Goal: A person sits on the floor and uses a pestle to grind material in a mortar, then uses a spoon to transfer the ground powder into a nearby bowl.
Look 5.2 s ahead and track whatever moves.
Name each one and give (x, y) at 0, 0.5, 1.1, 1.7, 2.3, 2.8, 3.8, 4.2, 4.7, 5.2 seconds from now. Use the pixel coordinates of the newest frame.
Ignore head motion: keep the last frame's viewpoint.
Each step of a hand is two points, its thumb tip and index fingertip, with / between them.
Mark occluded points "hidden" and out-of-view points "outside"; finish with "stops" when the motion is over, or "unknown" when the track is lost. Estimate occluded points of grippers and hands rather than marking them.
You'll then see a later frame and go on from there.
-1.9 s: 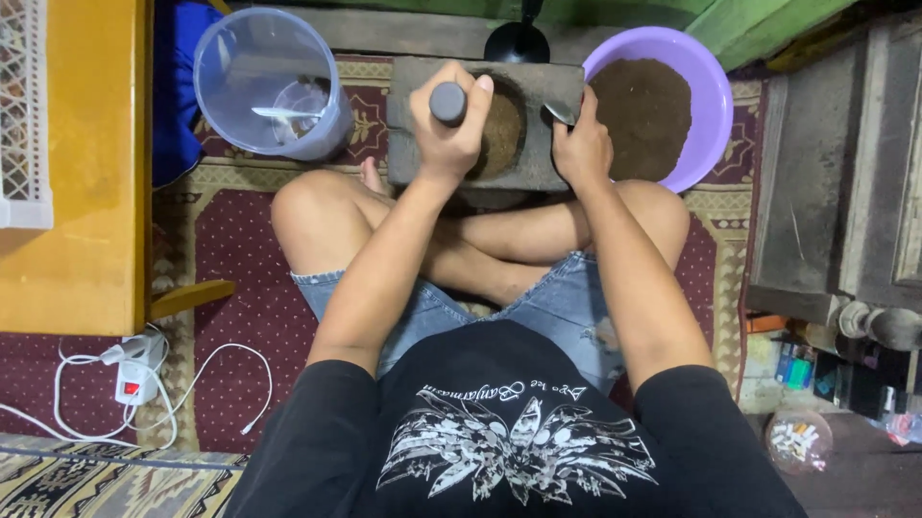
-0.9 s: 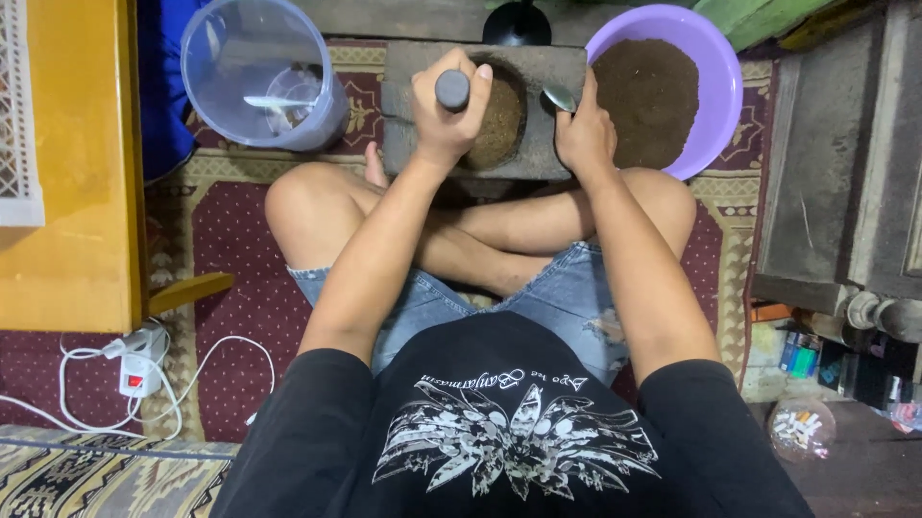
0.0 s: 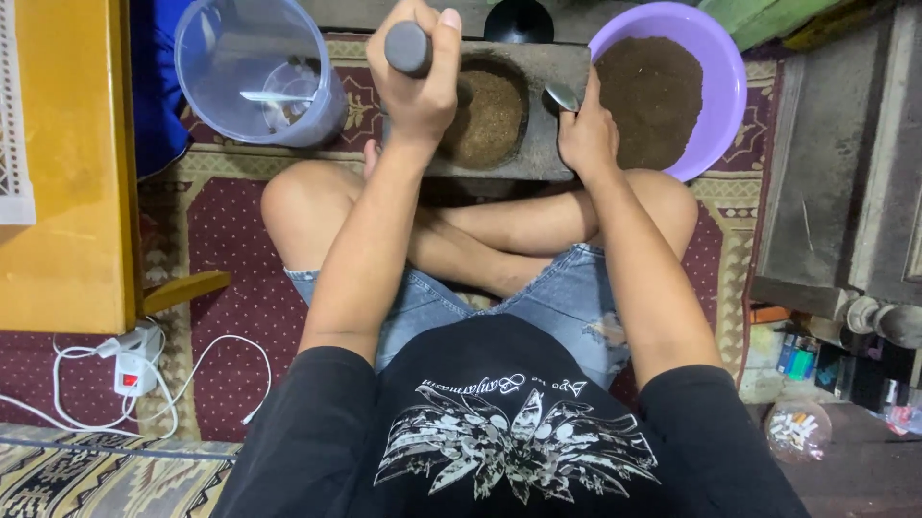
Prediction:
dark cylindrical pestle: (421, 60) (427, 50) (440, 45) (452, 61) (459, 71) (475, 72) (477, 80) (478, 88) (472, 85) (472, 100)
left hand: (449, 20)/(439, 58) (457, 8)/(448, 45) (470, 2)/(466, 39) (484, 22)/(470, 60) (489, 34)/(475, 66) (509, 32)/(493, 67) (511, 46)/(493, 76) (504, 60)/(491, 89) (482, 46)/(470, 72) (490, 64)/(475, 91)

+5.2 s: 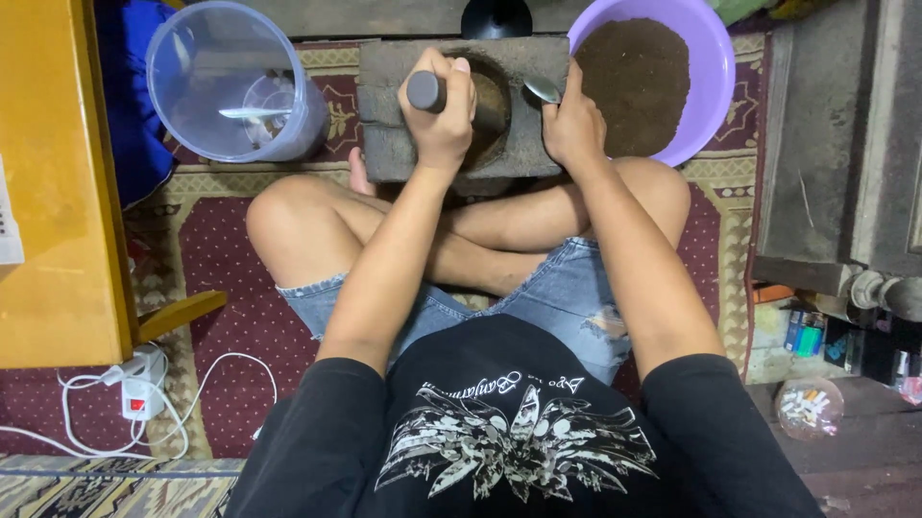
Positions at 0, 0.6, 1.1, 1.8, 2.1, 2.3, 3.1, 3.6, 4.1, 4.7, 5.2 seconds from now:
dark cylindrical pestle: (448, 102) (446, 94) (448, 103) (436, 99) (435, 98) (442, 101) (422, 92) (397, 78) (409, 91) (422, 99) (423, 98)
left hand: (463, 65)/(450, 93) (453, 46)/(443, 73) (461, 61)/(447, 86) (456, 54)/(443, 82) (456, 48)/(451, 54) (465, 60)/(452, 85) (452, 51)/(435, 86) (428, 32)/(412, 67) (442, 52)/(424, 85) (461, 66)/(444, 97) (462, 66)/(448, 99)

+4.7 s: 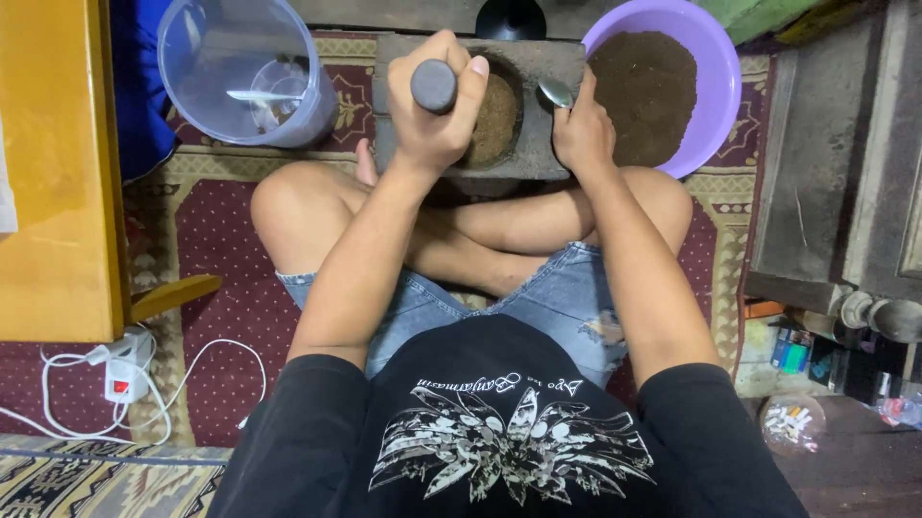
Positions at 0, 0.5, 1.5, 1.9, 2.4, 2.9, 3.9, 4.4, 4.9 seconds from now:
dark cylindrical pestle: (438, 96) (439, 95) (476, 58) (450, 60) (443, 68) (453, 96) (421, 70) (466, 75) (474, 75)
left hand: (479, 65)/(460, 95) (480, 65)/(464, 97) (520, 11)/(511, 46) (486, 12)/(479, 35) (475, 25)/(465, 57) (489, 65)/(470, 94) (446, 28)/(432, 61) outside (465, 11)/outside

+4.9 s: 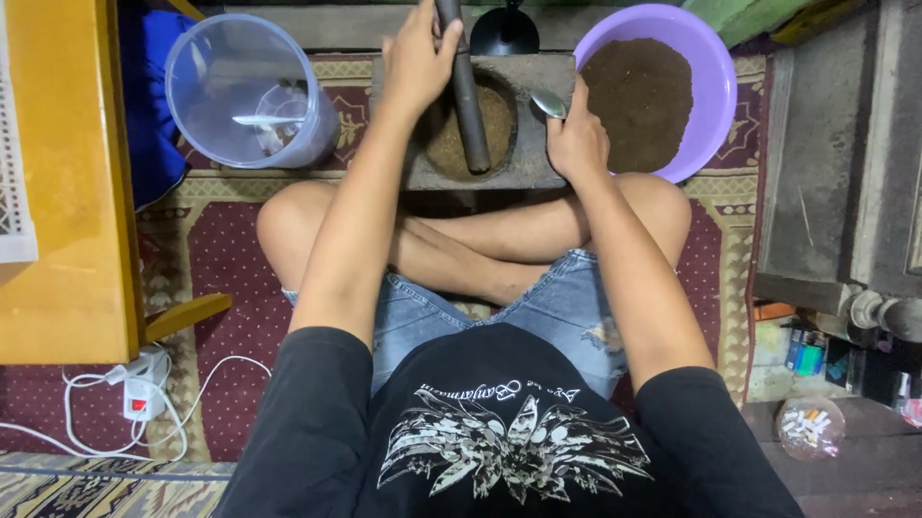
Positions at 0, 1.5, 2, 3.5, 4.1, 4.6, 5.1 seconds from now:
dark cylindrical pestle: (464, 86) (460, 76) (481, 82) (488, 117) (505, 116) (499, 117) (506, 110)
metal spoon: (558, 114) (367, 55) (372, 53) (383, 59) stops
left hand: (453, 26)/outside (378, 72)/(359, 76) (387, 71)/(369, 82) (416, 82)/(377, 91) stops
right hand: (557, 113)/(578, 74) (443, 18)/outside (449, 35)/(472, 56) (526, 100)/(531, 119) (549, 102)/(552, 119) (526, 110)/(529, 124) (530, 94)/(534, 110)

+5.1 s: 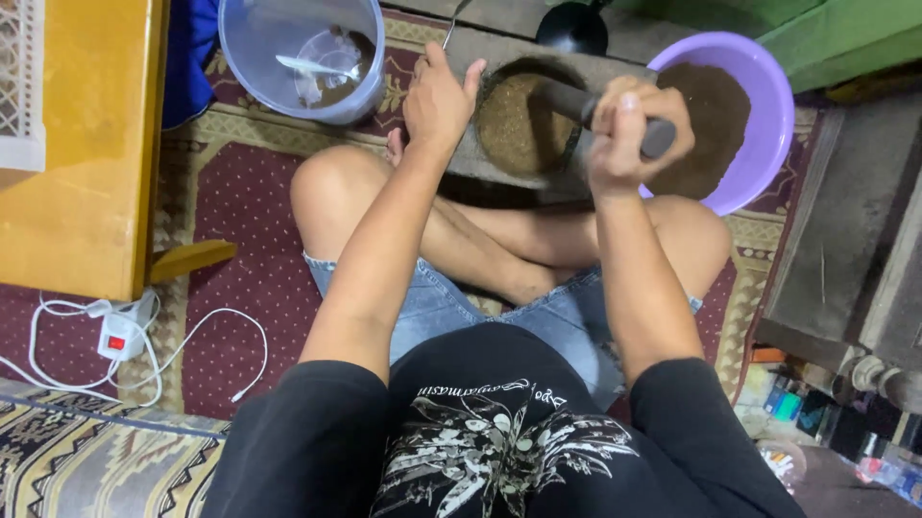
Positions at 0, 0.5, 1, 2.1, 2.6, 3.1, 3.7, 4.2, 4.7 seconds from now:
dark cylindrical pestle: (598, 112) (611, 113) (610, 121) (621, 116) (619, 114) (605, 94) (592, 85) (581, 90) (571, 97)
right hand: (628, 100)/(628, 118) (645, 96)/(646, 113) (639, 103)/(641, 122) (654, 92)/(654, 114) (654, 95)/(655, 115) (632, 72)/(637, 91) (619, 57)/(625, 81) (607, 55)/(611, 81) (590, 66)/(596, 91)

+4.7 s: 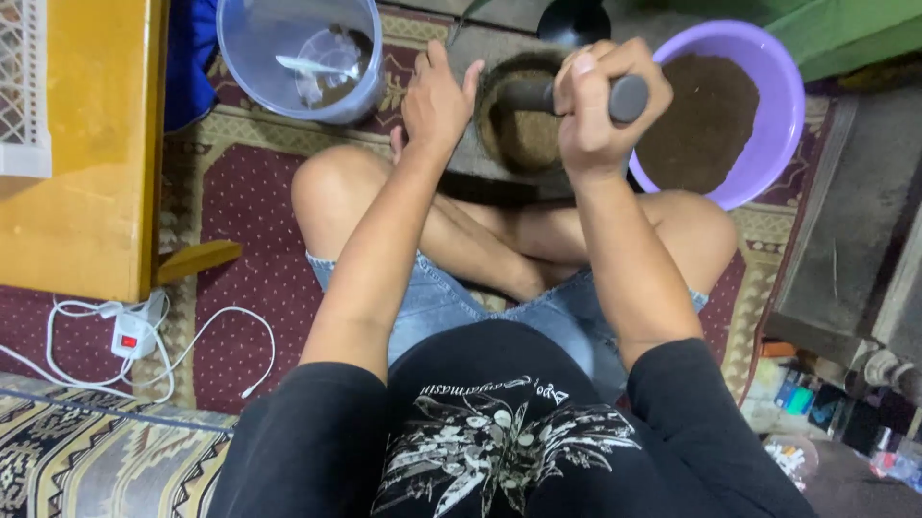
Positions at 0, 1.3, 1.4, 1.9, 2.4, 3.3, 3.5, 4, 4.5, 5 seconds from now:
dark cylindrical pestle: (566, 96) (529, 115) (530, 116) (538, 108) (542, 139) (592, 149) (575, 130) (572, 110) (551, 128) (577, 111)
right hand: (584, 64)/(591, 90) (530, 93)/(542, 112) (529, 93)/(538, 113) (546, 77)/(556, 99) (539, 121)/(550, 143) (610, 128)/(619, 153) (583, 100)/(589, 120) (581, 74)/(587, 93) (539, 110)/(550, 126) (583, 84)/(586, 98)

